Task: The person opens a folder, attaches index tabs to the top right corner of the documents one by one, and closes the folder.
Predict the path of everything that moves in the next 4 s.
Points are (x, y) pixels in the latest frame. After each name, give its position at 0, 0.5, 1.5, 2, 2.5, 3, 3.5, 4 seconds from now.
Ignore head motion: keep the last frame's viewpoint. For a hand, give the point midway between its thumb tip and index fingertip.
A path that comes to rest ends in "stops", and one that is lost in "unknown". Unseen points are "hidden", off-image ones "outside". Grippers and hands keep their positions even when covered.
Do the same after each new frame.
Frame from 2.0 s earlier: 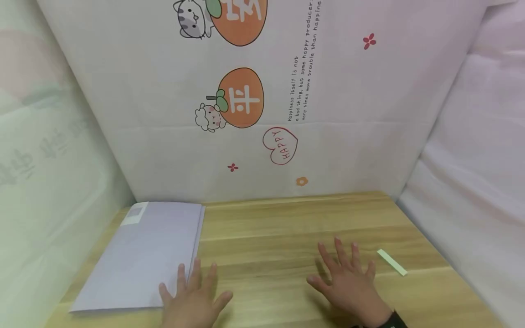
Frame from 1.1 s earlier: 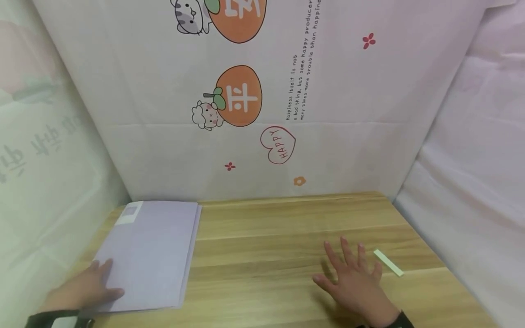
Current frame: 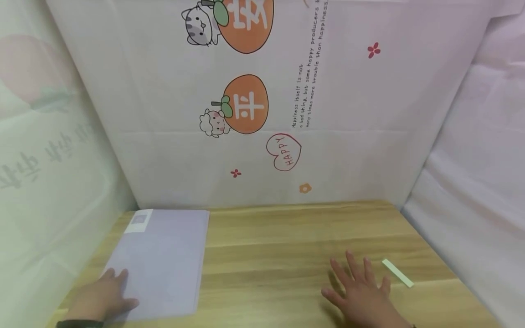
lavender document folder: (156, 261) (173, 263) (197, 261) (204, 262) (211, 262) (223, 262) (238, 263) (249, 264)
left hand: (137, 288) (155, 288) (180, 286) (188, 287) (196, 289) (208, 290) (223, 293) (235, 295)

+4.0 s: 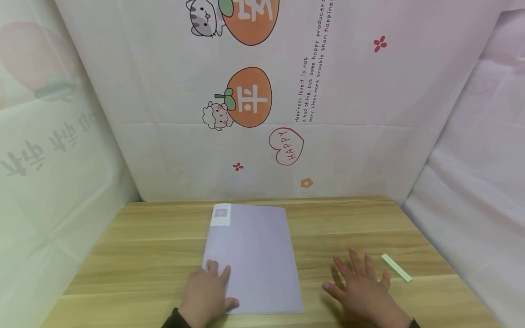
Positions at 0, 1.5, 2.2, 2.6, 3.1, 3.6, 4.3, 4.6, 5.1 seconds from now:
lavender document folder: (251, 257) (254, 257) (254, 256) (253, 256) (253, 257) (252, 256) (239, 254) (230, 254) (214, 255)
left hand: (237, 287) (237, 310) (234, 308) (233, 304) (233, 300) (230, 297) (212, 272) (194, 266) (155, 243)
right hand: (333, 271) (332, 272) (326, 272) (303, 282) (265, 282) (253, 284) (244, 277) stops

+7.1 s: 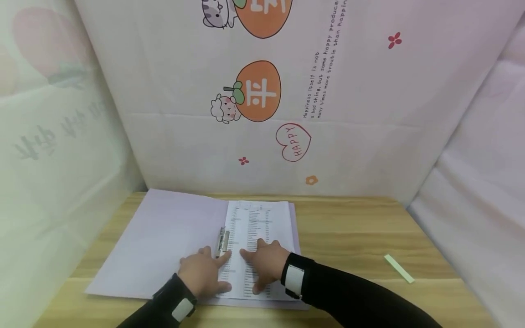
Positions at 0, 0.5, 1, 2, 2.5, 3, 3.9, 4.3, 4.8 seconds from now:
lavender document folder: (213, 247) (209, 247) (214, 246) (221, 239) stops
pale green index tab pad: (399, 269) (399, 269) (399, 269) (399, 269) (399, 269) (394, 270) (387, 272) (369, 260) (351, 249)
left hand: (236, 271) (237, 273) (240, 272) (264, 296) (269, 293) (271, 290) (262, 297) (264, 288) (270, 273)
right hand: (250, 272) (279, 279) (284, 281) (283, 281) (289, 280) (360, 254) (395, 276) (376, 265) (356, 254)

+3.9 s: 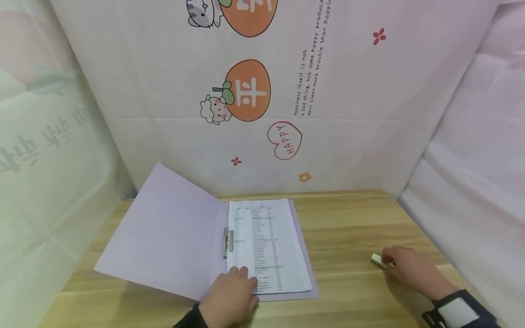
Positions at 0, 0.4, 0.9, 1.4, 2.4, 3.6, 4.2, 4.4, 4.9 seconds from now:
pale green index tab pad: (382, 263) (365, 253) (347, 243) (323, 237) (282, 242) (278, 236) (279, 240) stops
left hand: (261, 298) (263, 288) (268, 272) (277, 254) (281, 238) (275, 237) (276, 243) stops
right hand: (390, 267) (372, 258) (352, 248) (326, 242) (288, 250) (283, 243) (284, 244) stops

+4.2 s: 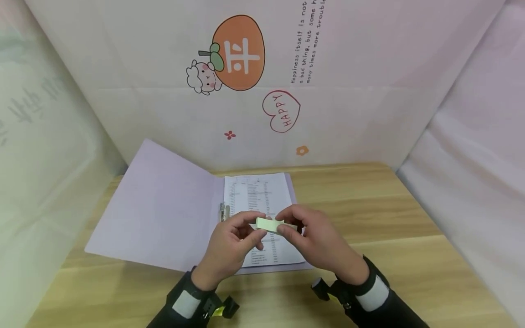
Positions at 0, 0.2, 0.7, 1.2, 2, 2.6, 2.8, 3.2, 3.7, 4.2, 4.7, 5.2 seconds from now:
pale green index tab pad: (275, 226) (274, 226) (273, 227) (272, 226) (272, 227) (272, 228) (271, 229) (272, 229) (257, 216) (275, 231) (313, 240) (335, 247)
single pale green index tab: hidden hidden hidden hidden (270, 224) (270, 224) (270, 224) (270, 224) (282, 214) (298, 203) (323, 188) (336, 187)
left hand: (272, 226) (272, 225) (271, 226) (271, 225) (269, 226) (269, 225) (269, 224) (269, 225) (255, 214) (272, 225) (310, 246) (334, 257)
right hand: (281, 227) (282, 227) (284, 228) (285, 227) (285, 227) (286, 227) (286, 227) (287, 227) (298, 217) (314, 206) (338, 191) (350, 191)

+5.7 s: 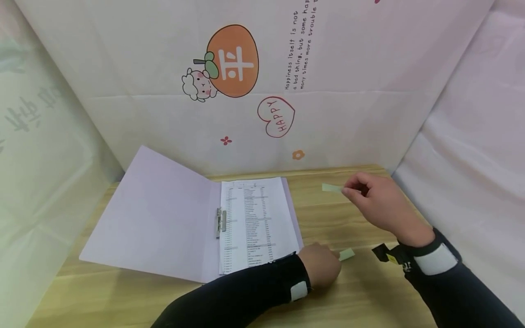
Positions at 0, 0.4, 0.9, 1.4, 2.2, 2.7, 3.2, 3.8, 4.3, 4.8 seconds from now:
pale green index tab pad: (345, 255) (352, 247) (355, 245) (353, 243) (353, 243) (353, 243) (353, 243) (353, 243) hidden hidden
single pale green index tab: (335, 189) (336, 188) (333, 189) (334, 187) (287, 194) (272, 201) (271, 200) (272, 184) (276, 172) (278, 171)
left hand: (334, 276) (344, 268) (354, 265) (324, 249) (269, 201) (264, 199) (265, 200) (269, 185) (267, 175) (271, 176)
right hand: (348, 192) (349, 192) (348, 193) (346, 192) (300, 198) (285, 205) (284, 198) (281, 182) (285, 175) (285, 174)

